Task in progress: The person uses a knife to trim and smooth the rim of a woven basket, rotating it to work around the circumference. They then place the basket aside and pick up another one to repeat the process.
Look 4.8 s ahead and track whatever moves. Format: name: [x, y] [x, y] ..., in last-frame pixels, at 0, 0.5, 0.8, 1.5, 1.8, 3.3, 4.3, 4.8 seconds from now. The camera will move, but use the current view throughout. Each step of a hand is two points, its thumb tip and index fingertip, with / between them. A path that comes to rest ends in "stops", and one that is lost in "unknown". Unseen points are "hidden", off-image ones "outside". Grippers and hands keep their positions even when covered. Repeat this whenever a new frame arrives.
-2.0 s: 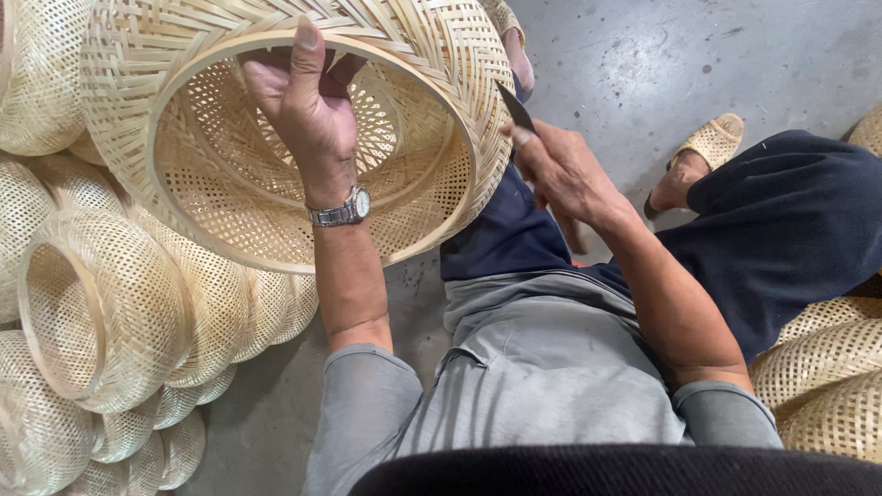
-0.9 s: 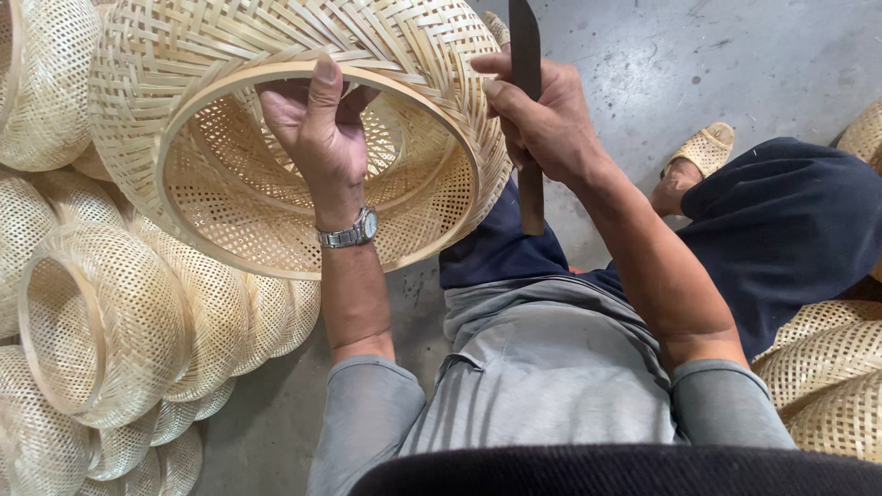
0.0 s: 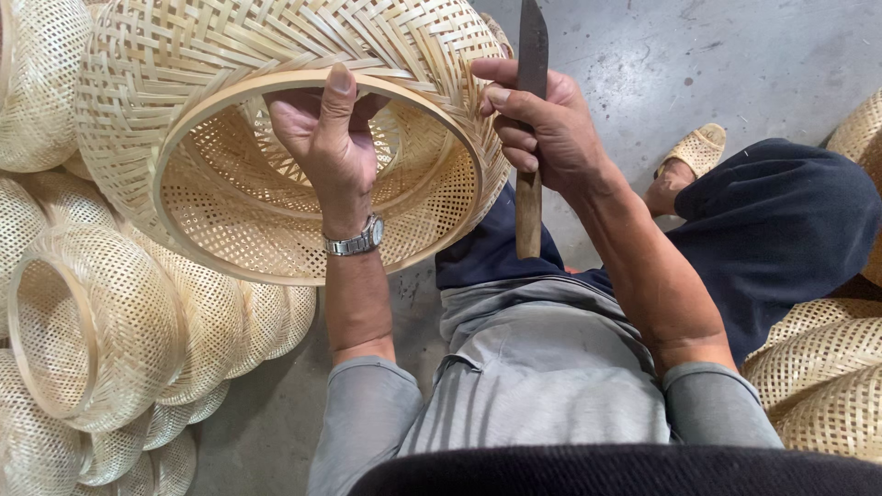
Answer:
knife with wooden handle: [529, 124] [527, 134] [521, 156] [529, 162] [516, 165] [502, 161] stops
left hand: [335, 80]/[318, 69] [340, 80]/[321, 64] [339, 80]/[319, 72] [304, 78]/[301, 72] [302, 78]/[298, 72] [269, 94]/[254, 85] [278, 98]/[268, 85] [275, 90]/[261, 76]
right hand: [499, 93]/[478, 66] [496, 106]/[475, 77] [492, 131]/[474, 91] [505, 137]/[481, 108] [483, 151]/[468, 113] [471, 153]/[454, 96] [474, 149]/[452, 95] [479, 153]/[458, 94]

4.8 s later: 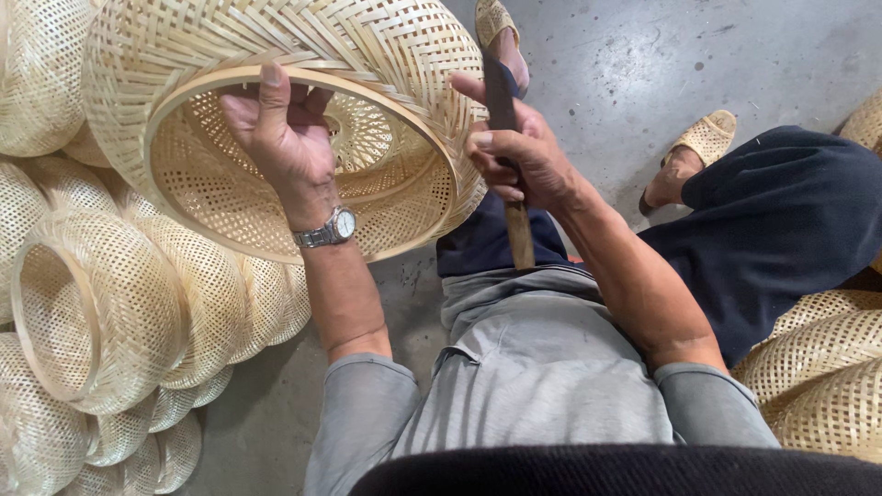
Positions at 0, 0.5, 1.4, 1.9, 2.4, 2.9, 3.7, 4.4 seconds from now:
round woven bamboo basket: [285, 105] [287, 102] [295, 112] [294, 116] [294, 114] [290, 113] [300, 100] [301, 96]
knife with wooden handle: [507, 154] [503, 164] [522, 152] [524, 137] [528, 117] [523, 121] [514, 143] [515, 145]
left hand: [270, 74]/[256, 58] [264, 71]/[250, 51] [325, 82]/[317, 89] [354, 80]/[327, 59] [366, 84]/[334, 59] [367, 87]/[339, 63] [413, 78]/[396, 71] [416, 75]/[385, 45]
right hand: [481, 140]/[460, 79] [477, 152]/[455, 99] [473, 114]/[484, 131] [486, 105]/[481, 102] [480, 104]/[462, 55] [479, 112]/[453, 52] [471, 143]/[446, 83] [475, 141]/[451, 73]

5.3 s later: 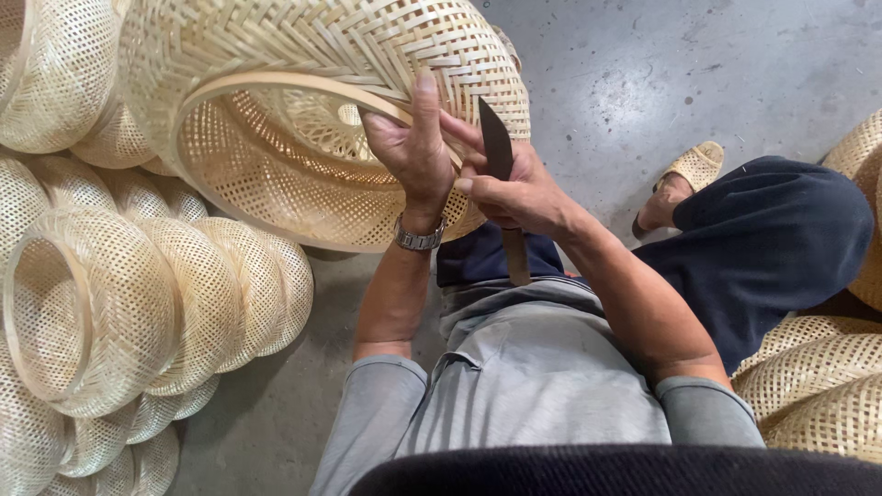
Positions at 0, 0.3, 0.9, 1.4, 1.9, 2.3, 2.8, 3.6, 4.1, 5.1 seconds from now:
knife with wooden handle: [504, 190] [511, 191] [519, 189] [511, 190] [524, 183] [531, 178] [525, 180] [543, 162] [512, 129] [563, 102]
left hand: [420, 81]/[418, 80] [422, 96]/[399, 77] [402, 108]/[392, 82] [415, 107]/[410, 86] [416, 112]/[409, 87] [427, 112]/[384, 79] [430, 105]/[388, 76] [425, 100]/[389, 69] [436, 106]/[417, 82] [405, 122]/[412, 106]
right hand: [465, 185]/[442, 115] [466, 188]/[448, 118] [478, 187]/[461, 118] [468, 188]/[462, 100] [485, 182]/[462, 100] [494, 176]/[473, 101] [489, 176]/[462, 106] [504, 148]/[487, 97] [481, 124]/[452, 76] [500, 80]/[521, 12]

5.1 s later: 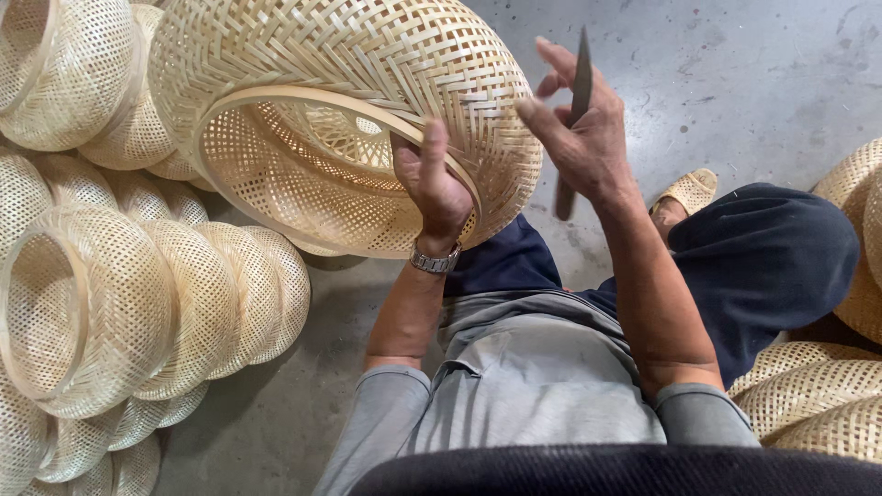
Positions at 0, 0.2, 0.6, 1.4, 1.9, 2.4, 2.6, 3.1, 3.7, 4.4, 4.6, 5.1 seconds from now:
round woven bamboo basket: [346, 110] [350, 96] [347, 76] [351, 89] [349, 91] [351, 89] [350, 88] [353, 88] [365, 92] stops
knife with wooden handle: [575, 124] [578, 137] [586, 122] [554, 121] [551, 107] [560, 110] [563, 133] [578, 133] [575, 118] [570, 129] [563, 141] [563, 141]
left hand: [423, 135]/[430, 120] [375, 140]/[423, 102] [341, 27]/[341, 25] [349, 43]/[347, 34] [359, 53]/[356, 51] [366, 53]/[361, 46] [363, 52]/[358, 40] [370, 47]/[367, 48] [430, 53]/[434, 48] [428, 62]/[424, 53] [448, 73]/[440, 58] [476, 65]/[432, 40]
right hand: [517, 101]/[539, 39] [515, 155]/[547, 46] [527, 103]/[559, 40] [505, 100]/[515, 72] [512, 96]/[536, 78] [521, 98]/[540, 80] [520, 114]/[526, 83] [535, 116]/[545, 77] [520, 108]/[518, 55] [523, 129]/[513, 57] [514, 137]/[506, 67] [515, 139]/[510, 66]

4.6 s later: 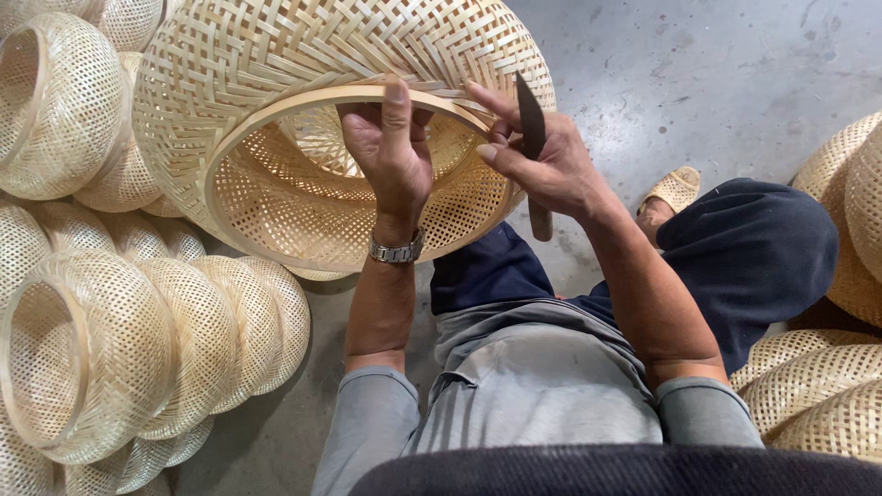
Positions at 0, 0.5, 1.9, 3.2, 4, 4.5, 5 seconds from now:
round woven bamboo basket: [343, 118] [343, 118] [346, 111] [344, 112] [342, 111] [354, 94] [341, 96]
knife with wooden handle: [533, 153] [532, 153] [530, 166] [528, 174] [570, 83] [572, 109] [574, 131]
left hand: [417, 97]/[407, 83] [443, 87]/[398, 67] [448, 82]/[397, 57] [448, 84]/[396, 60] [432, 95]/[393, 62] [346, 63]/[359, 59] [402, 45]/[411, 39]
right hand: [486, 153]/[471, 87] [486, 154]/[475, 86] [489, 167]/[468, 94] [491, 176]/[479, 99] [509, 73]/[503, 30] [489, 117]/[546, 20] [534, 83]/[529, 48]

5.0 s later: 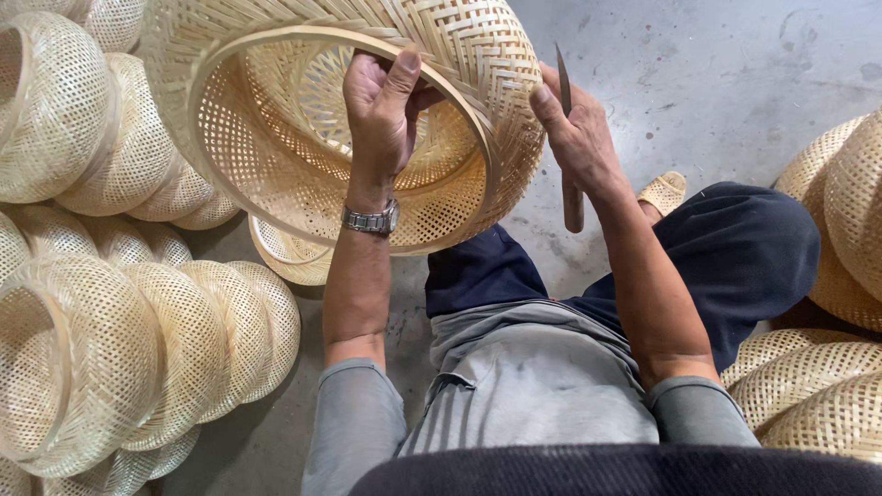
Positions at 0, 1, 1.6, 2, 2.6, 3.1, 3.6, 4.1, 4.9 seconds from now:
round woven bamboo basket: [345, 99] [355, 105] [383, 106] [364, 100] [367, 100] [370, 106] [382, 101] stops
knife with wooden handle: [568, 138] [588, 152] [588, 90] [599, 162] [549, 152] [573, 89] [567, 120] [566, 117] [595, 101]
left hand: [405, 51]/[414, 46] [374, 55]/[392, 75] [271, 55]/[280, 37] [353, 27]/[367, 30] [387, 57]/[398, 59] [420, 98]/[433, 89] [400, 72]/[416, 67] [405, 76]/[421, 63] [405, 78]/[421, 73]
right hand: [530, 91]/[525, 59] [519, 112]/[563, 45] [516, 125]/[557, 17] [536, 138]/[565, 70] [494, 151]/[491, 86] [506, 144]/[551, 17] [507, 120]/[507, 54] [503, 119]/[499, 49] [525, 90]/[535, 22]

